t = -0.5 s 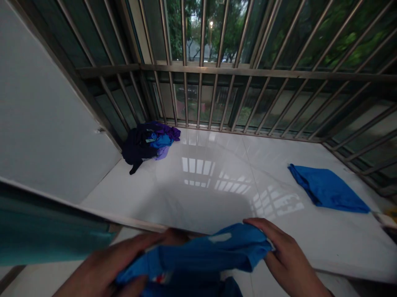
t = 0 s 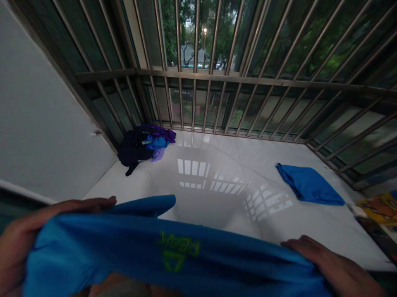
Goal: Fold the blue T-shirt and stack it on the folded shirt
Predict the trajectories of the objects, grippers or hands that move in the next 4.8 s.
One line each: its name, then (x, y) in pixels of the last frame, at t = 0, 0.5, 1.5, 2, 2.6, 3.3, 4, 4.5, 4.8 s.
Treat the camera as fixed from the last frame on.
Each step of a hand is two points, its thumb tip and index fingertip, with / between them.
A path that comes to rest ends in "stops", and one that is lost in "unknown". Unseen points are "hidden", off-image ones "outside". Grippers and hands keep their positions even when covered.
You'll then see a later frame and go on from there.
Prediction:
blue T-shirt with white lettering: (208, 234) (223, 211) (218, 196) (210, 222) (205, 219) (215, 207) (213, 212) (213, 210) (207, 210)

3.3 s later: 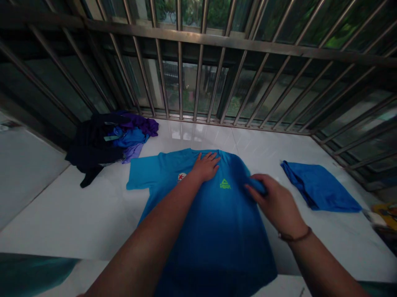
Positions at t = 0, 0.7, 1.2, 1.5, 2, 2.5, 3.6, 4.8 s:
blue T-shirt with white lettering: (208, 221) (206, 224) (206, 224) (198, 224) (197, 230) (197, 232) (195, 232) (199, 233)
left hand: (217, 166)/(220, 159) (218, 168)/(221, 166) (214, 165)/(218, 161) (150, 168)/(139, 162) (171, 186)/(174, 183) (156, 197)/(160, 184) (149, 189)/(156, 190) (152, 184)/(156, 189)
right hand: (248, 188)/(248, 181) (254, 210)/(247, 200) (251, 213)/(249, 200) (250, 212)/(248, 200) (250, 212)/(249, 200) (248, 213)/(247, 199) (191, 169)/(192, 168) (158, 205)/(159, 205)

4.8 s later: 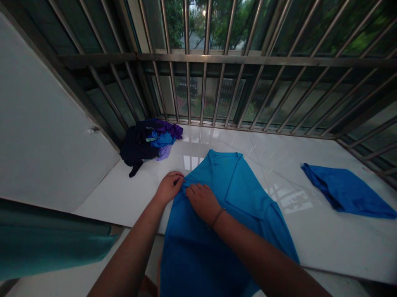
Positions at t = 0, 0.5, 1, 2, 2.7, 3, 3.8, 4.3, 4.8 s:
blue T-shirt with white lettering: (222, 224) (221, 226) (221, 223) (222, 219) (226, 216) (224, 215) (225, 230) (224, 217) (232, 184)
left hand: (182, 177)/(185, 182) (183, 179)/(185, 183) (184, 179)/(185, 184) (216, 158)/(219, 151) (220, 151)/(221, 150) (209, 152)/(206, 151) (204, 191)/(203, 191) (201, 168)/(199, 166) (198, 173)/(201, 172)
right hand: (188, 195)/(189, 195) (220, 198)/(222, 192) (237, 207)/(237, 207) (274, 225)/(258, 213) (267, 208)/(264, 206) (244, 159)/(245, 161) (260, 205)/(258, 202) (249, 171)/(249, 170) (265, 178)/(258, 177)

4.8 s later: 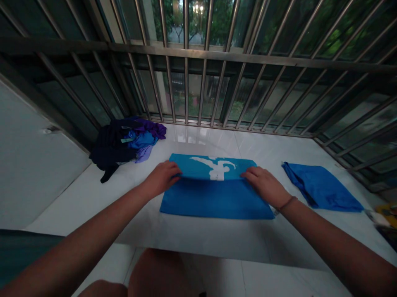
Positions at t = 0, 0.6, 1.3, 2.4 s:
blue T-shirt with white lettering: (214, 186) (213, 188) (213, 221) (221, 195)
left hand: (178, 176)/(182, 174) (171, 218)/(178, 207) (145, 251)/(156, 253) (166, 197)/(168, 196)
right hand: (246, 179)/(240, 178) (248, 202)/(245, 192) (272, 263)/(263, 256) (263, 186)/(266, 188)

